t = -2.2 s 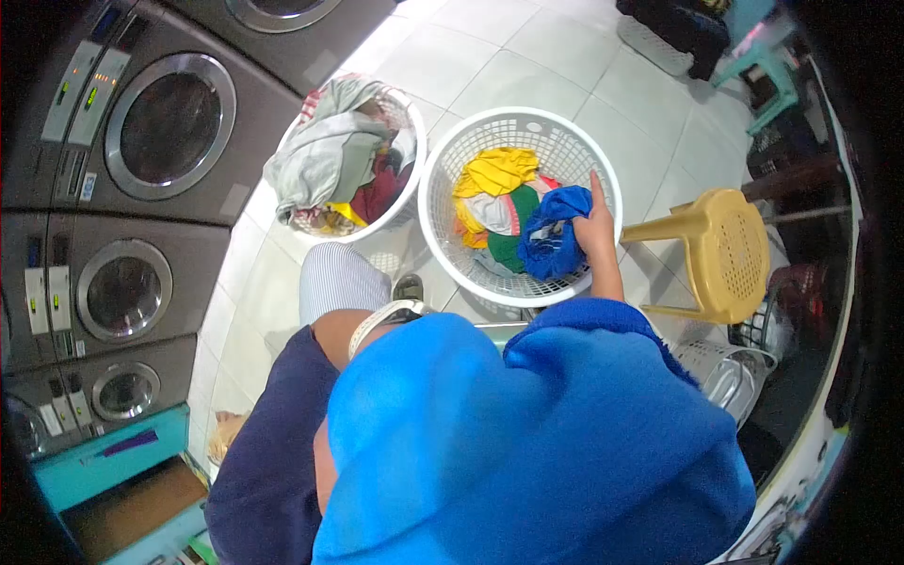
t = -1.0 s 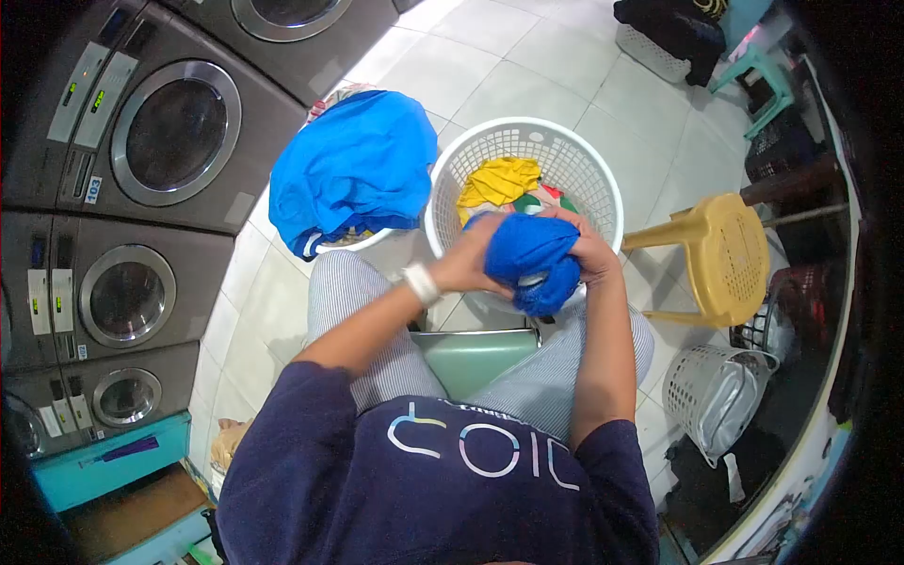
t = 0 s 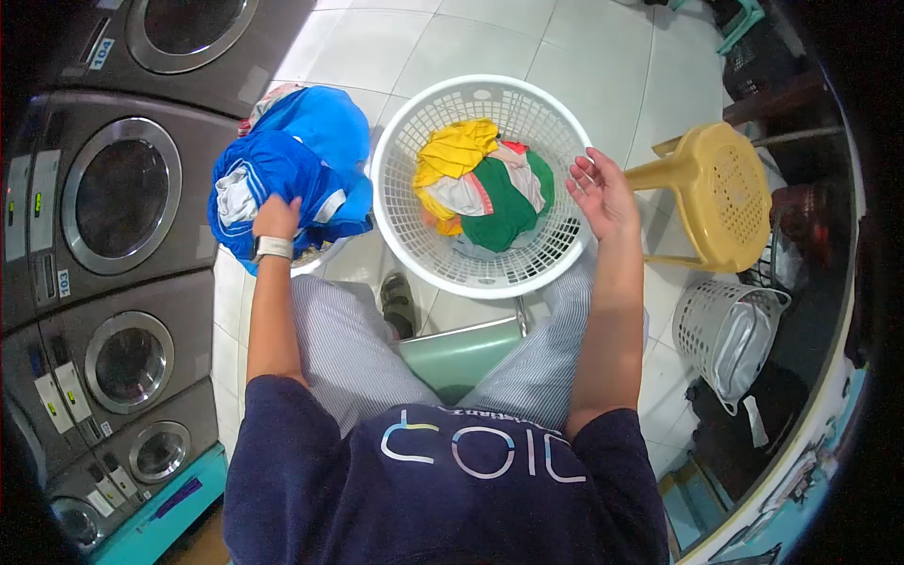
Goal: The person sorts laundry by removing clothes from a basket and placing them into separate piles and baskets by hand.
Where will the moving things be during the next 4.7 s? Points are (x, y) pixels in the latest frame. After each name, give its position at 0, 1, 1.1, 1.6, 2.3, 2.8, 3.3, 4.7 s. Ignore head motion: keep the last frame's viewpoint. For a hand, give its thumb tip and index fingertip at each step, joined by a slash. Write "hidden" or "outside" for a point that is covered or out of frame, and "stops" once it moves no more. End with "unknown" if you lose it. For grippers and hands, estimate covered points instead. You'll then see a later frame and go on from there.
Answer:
royal blue shorts with white lining: (275, 191) (224, 204) stops
green shirt: (504, 209) (499, 209) (491, 171) (457, 159) (248, 202) (270, 210) (342, 242) (342, 242)
white shirt with red panels: (480, 184) (480, 184) (487, 186) (510, 194) (529, 202) (488, 206) (600, 228) (290, 191)
left hand: (301, 200)/(280, 204) (468, 202)/(474, 195) (440, 167)/(458, 161) (297, 166)/(309, 134) (149, 245)/(152, 207) (196, 199)/(167, 188) (516, 274)/(520, 238) (418, 188)/(423, 175)
right hand: (595, 155)/(590, 153) (563, 167)/(566, 158) (536, 181)/(541, 166) (603, 166)/(566, 153) (546, 212)/(575, 204) (484, 258)/(495, 229) (692, 302)/(658, 238) (560, 191)/(569, 177)

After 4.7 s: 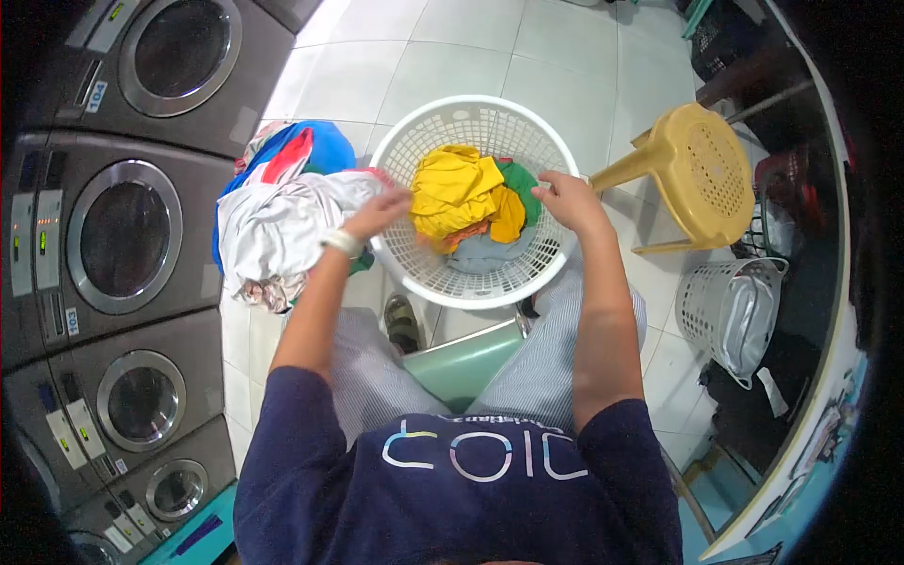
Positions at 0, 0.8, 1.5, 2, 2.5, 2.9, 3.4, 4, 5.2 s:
bright yellow garment: (455, 191) (602, 190) (551, 195) (567, 188) (573, 177) (574, 160) (153, 139) (245, 244) (245, 244)
orange shorts: (459, 236) (459, 236) (458, 199) (478, 197) (451, 187) (441, 265) (394, 289) (375, 311) (427, 428)
left hand: (408, 206)/(411, 194) (625, 257)/(646, 253) (442, 210)/(426, 205) (450, 192)/(456, 186) (451, 257)/(438, 253) (439, 290)/(428, 284) (425, 318)/(432, 303) (385, 285)/(396, 280) (293, 406)/(318, 371)
right hand: (538, 191)/(546, 177) (564, 178)/(575, 153) (564, 166)/(578, 172) (588, 175)/(604, 169) (599, 169)/(627, 163) (595, 148)/(626, 128) unknown

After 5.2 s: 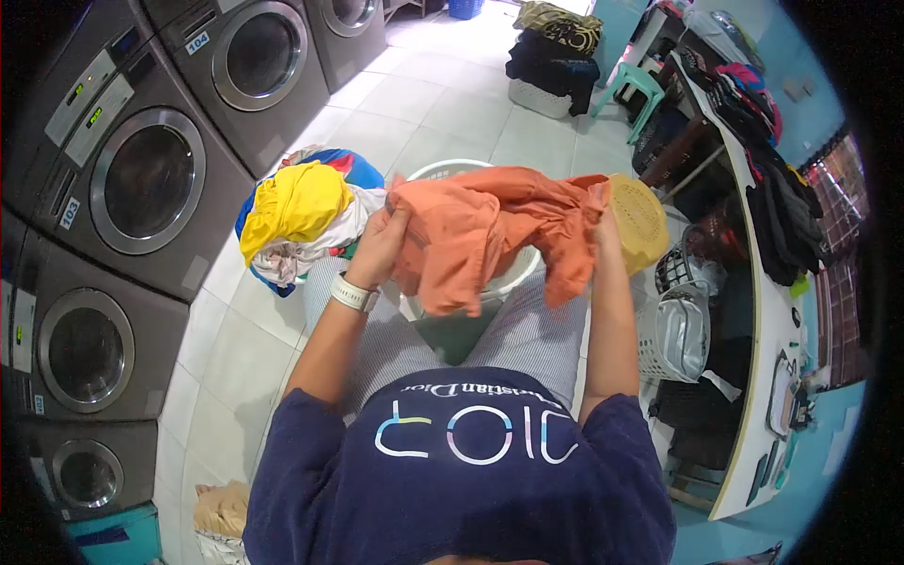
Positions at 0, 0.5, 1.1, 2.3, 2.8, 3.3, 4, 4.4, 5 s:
orange shorts: (487, 226) (443, 250) (510, 281) (514, 293) (556, 279) (499, 264) (488, 295) stops
left hand: (407, 203)/(424, 196) (401, 220)/(409, 209) (347, 182)/(357, 176) (553, 332)/(565, 319) (535, 225)/(545, 219) (542, 293)/(556, 276) (504, 297)/(512, 275) (505, 290)/(507, 262) (509, 294)/(513, 267)
right hand: (597, 186)/(578, 196) (507, 241)/(495, 227) (699, 254)/(681, 246) (615, 286)/(615, 268) (598, 267)/(597, 256) (569, 248)/(567, 231) (547, 300)/(552, 263) (552, 282)/(548, 278) (561, 286)/(563, 282)

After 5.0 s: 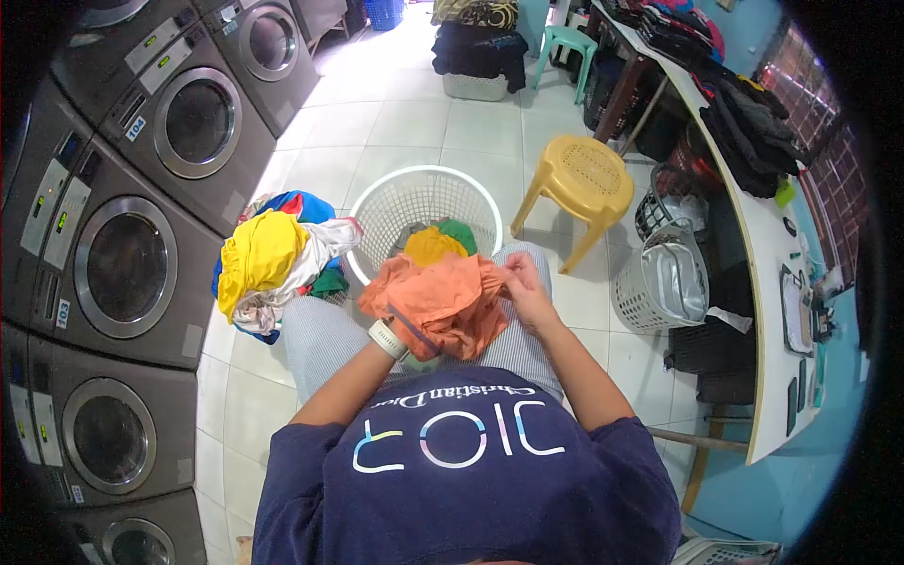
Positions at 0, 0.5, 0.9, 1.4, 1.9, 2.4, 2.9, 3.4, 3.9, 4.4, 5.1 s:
orange shorts: (438, 301) (443, 303) (448, 309) (497, 294) (511, 315) (478, 329) stops
red patterned bandana: hidden hidden hidden (416, 306) (406, 265) (433, 269) (421, 284) (422, 286) (423, 276) (409, 276) (582, 231)
left hand: (452, 291)/(449, 264) (457, 297)/(457, 270) (446, 300)/(446, 273) (403, 303)/(414, 296) (391, 265)/(412, 255) (413, 262)/(436, 260) (410, 271)/(432, 265) (413, 280)/(413, 267) (391, 276)/(393, 266) (397, 263)/(389, 240) (398, 274)/(391, 249)
right hand: (503, 269)/(505, 265) (501, 263)/(501, 260) (505, 268)/(487, 273) (611, 233)/(604, 237) (684, 306)/(678, 291) (575, 274)/(578, 267) (476, 270)/(471, 265) (482, 278)/(480, 270) (494, 277)/(475, 253) (483, 281)/(472, 253) (626, 237)/(621, 200)

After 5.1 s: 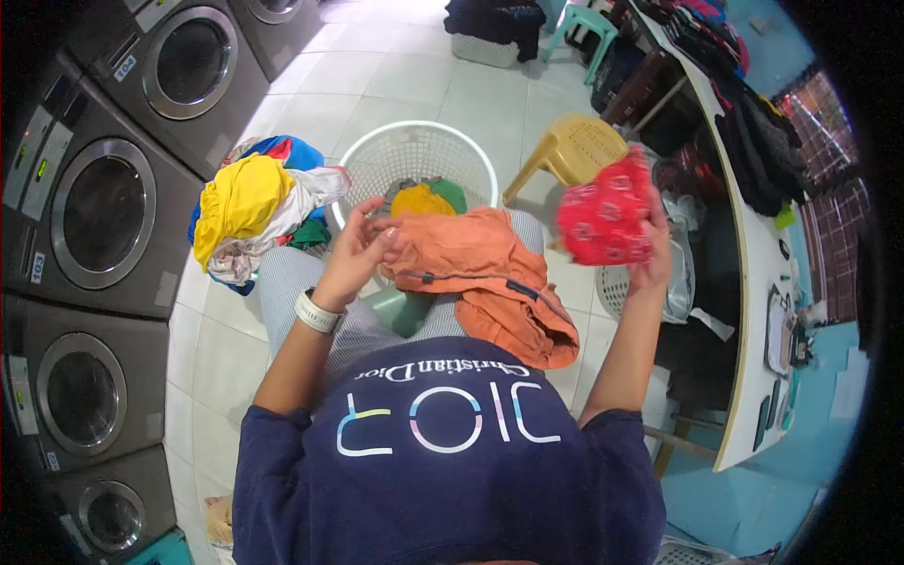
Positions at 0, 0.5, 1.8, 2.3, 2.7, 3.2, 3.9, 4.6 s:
orange shorts: (483, 280) (496, 279) (390, 212) (385, 184) (389, 182) (409, 169) (409, 184) (371, 188)
red patterned bandana: (607, 215) (592, 296) (596, 170) stops
left hand: (391, 231)/(385, 203) (422, 289)/(429, 252) (256, 102)/(255, 96) (266, 172)/(277, 158) (258, 128)/(270, 123) (259, 111)/(272, 101) (414, 200)/(391, 144) (272, 226)/(276, 213)
right hand: (639, 227)/(639, 189) (608, 279)/(597, 267) (571, 174)/(554, 147) (511, 162)/(504, 157) (539, 117)/(528, 115) (585, 114)/(576, 97) (473, 98)/(448, 107) (461, 71)/(442, 55)

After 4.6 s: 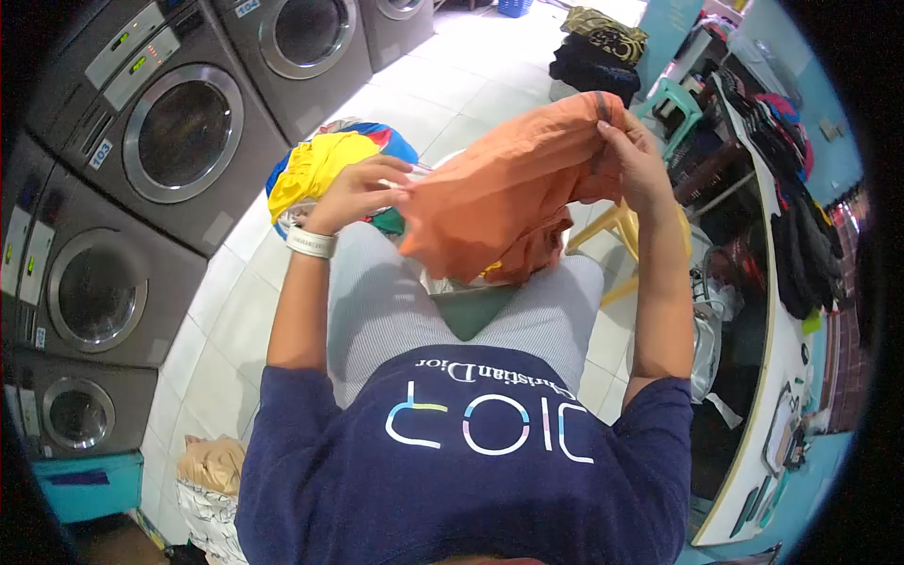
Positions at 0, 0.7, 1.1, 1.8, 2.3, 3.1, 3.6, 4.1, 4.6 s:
orange shorts: (508, 191) (589, 235) (629, 263) (633, 284) (583, 252) (343, 173) (351, 175) stops
golden yellow shirt: (490, 270) (490, 270) (490, 270) (490, 270) (490, 270) (490, 270) (498, 226) (528, 192) (518, 223)
left hand: (405, 192)/(410, 183) (456, 253)/(456, 246) (463, 252)/(461, 246) (472, 256)/(487, 236) (538, 249)/(555, 230) (333, 167)/(320, 160) (479, 236)/(478, 238) (555, 181)/(559, 183) (507, 230)/(498, 226)
right hand: (604, 123)/(591, 106) (704, 218)/(705, 184) (803, 306)/(778, 245) (774, 370)/(759, 299) (682, 220)/(673, 203) (570, 207)/(566, 210) (550, 207)/(552, 208) (547, 211)/(551, 201) (579, 190)/(572, 190)

